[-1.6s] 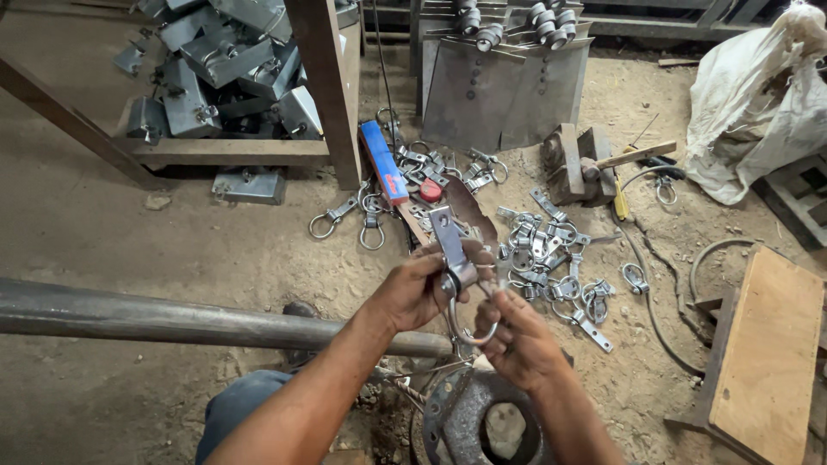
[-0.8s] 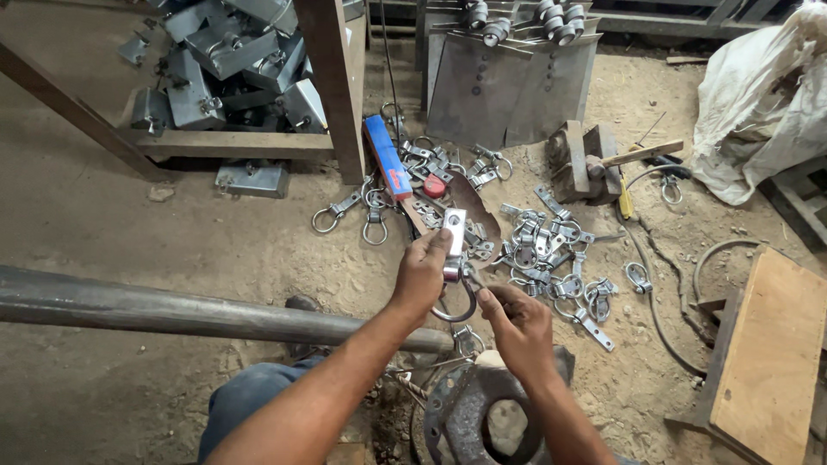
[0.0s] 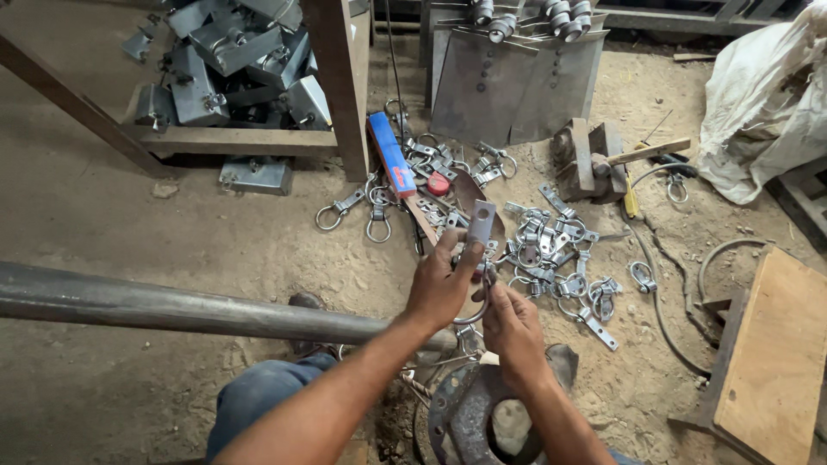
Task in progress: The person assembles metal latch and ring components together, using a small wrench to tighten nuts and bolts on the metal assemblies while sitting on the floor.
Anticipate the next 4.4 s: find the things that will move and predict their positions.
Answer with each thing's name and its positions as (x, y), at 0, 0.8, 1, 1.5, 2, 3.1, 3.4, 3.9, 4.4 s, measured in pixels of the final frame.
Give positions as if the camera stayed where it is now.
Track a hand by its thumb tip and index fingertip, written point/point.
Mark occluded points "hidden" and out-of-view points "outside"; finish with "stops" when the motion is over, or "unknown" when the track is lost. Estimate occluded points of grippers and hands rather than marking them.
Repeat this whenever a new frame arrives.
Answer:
steel bracket with bolted ring: (474, 258) (475, 254) (471, 258) (474, 253) (471, 258) (480, 268) (464, 273) stops
small open-ended wrench: (490, 287) (495, 296) (496, 308) (506, 285) (507, 286) (525, 281) (515, 288) (515, 280) (519, 281)
left hand: (480, 247)/(473, 248) (488, 250)/(471, 244) (489, 260)/(473, 240) (475, 246)/(480, 245) (471, 240)/(473, 245) (481, 251)/(477, 255) (459, 234)/(471, 244) (465, 236)/(473, 241) (465, 238)/(472, 241)
right hand: (498, 288)/(480, 302) (499, 288)/(491, 300) (501, 289)/(488, 295) (493, 291)/(485, 303) (488, 295)/(489, 307) (516, 284)/(508, 309) (500, 290)/(498, 307) (499, 286)/(495, 309) (503, 283)/(496, 304)

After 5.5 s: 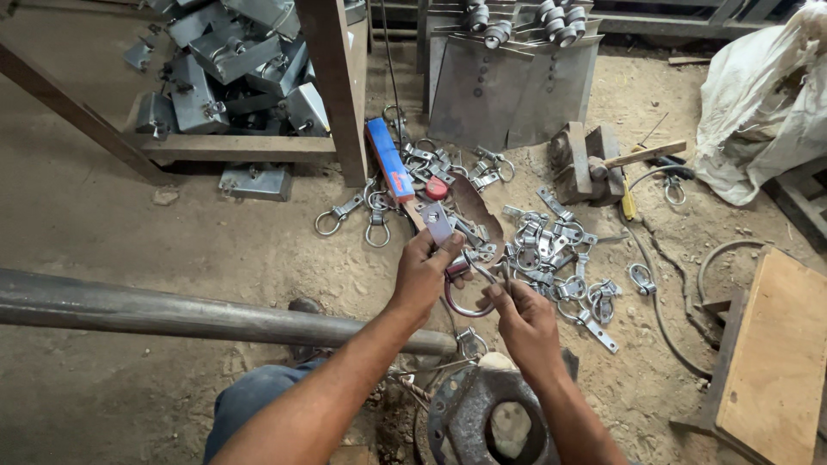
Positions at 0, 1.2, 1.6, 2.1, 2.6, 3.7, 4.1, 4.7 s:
steel bracket with bolted ring: (456, 265) (472, 270) (470, 272) (468, 269) (465, 280) (461, 284) (456, 281) (455, 287)
small open-ended wrench: (508, 284) (512, 285) (524, 284) (515, 293) (524, 286) (523, 295) (515, 298) (500, 301)
left hand: (458, 237)/(463, 242) (479, 261)/(483, 251) (483, 268)/(478, 255) (473, 259)/(472, 253) (467, 253)/(470, 250) stops
right hand: (492, 289)/(481, 297) (516, 292)/(500, 297) (524, 291)/(501, 286) (517, 290)/(489, 295) (522, 285)/(506, 285) (528, 283)/(500, 293) (516, 287)/(486, 307) (497, 294)/(472, 309)

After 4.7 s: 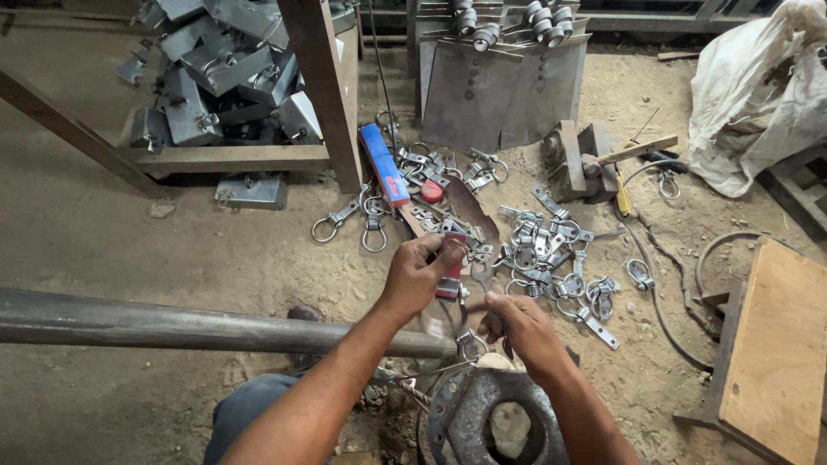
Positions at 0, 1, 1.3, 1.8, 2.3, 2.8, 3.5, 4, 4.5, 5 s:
small open-ended wrench: (495, 301) (499, 298) (497, 317) (496, 305) (513, 299) (499, 301) (498, 303) (504, 290) (500, 291) (497, 290)
right hand: (491, 294)/(467, 310) (502, 293)/(487, 293) (492, 299)/(492, 335) (494, 298)/(488, 322) (517, 284)/(487, 293) (499, 292)/(493, 324) (498, 292)/(473, 302) (502, 287)/(488, 309) (469, 318)/(481, 311) (469, 318)/(489, 321)

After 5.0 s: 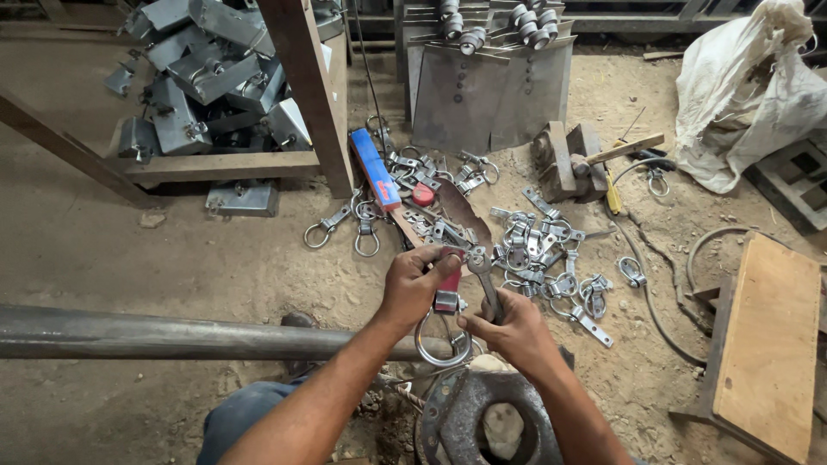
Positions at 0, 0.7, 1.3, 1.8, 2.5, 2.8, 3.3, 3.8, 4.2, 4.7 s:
steel bracket with bolted ring: (446, 301) (437, 296) (458, 276) (444, 281) (440, 266) (443, 277) (444, 283) (447, 289) (438, 257) (436, 264)
small open-ended wrench: (490, 291) (483, 295) (509, 282) (510, 281) (476, 296) (474, 298) (481, 300) (479, 301) (519, 273) (508, 270)
left hand: (457, 259)/(463, 259) (435, 243)/(446, 252) (459, 253)/(466, 266) (439, 248)/(451, 254) (437, 243)/(440, 239) (432, 239)/(440, 245) (440, 250)/(451, 266) (449, 256)/(455, 279) (448, 255)/(443, 253) (451, 265)/(440, 244)
right hand: (462, 320)/(483, 323) (460, 320)/(478, 320) (476, 303)/(494, 309) (482, 295)/(490, 301) (469, 307)/(470, 285) (467, 305)/(469, 284) (476, 306)/(477, 288) (476, 310)/(478, 295) (506, 287)/(515, 261) (503, 287)/(509, 265)

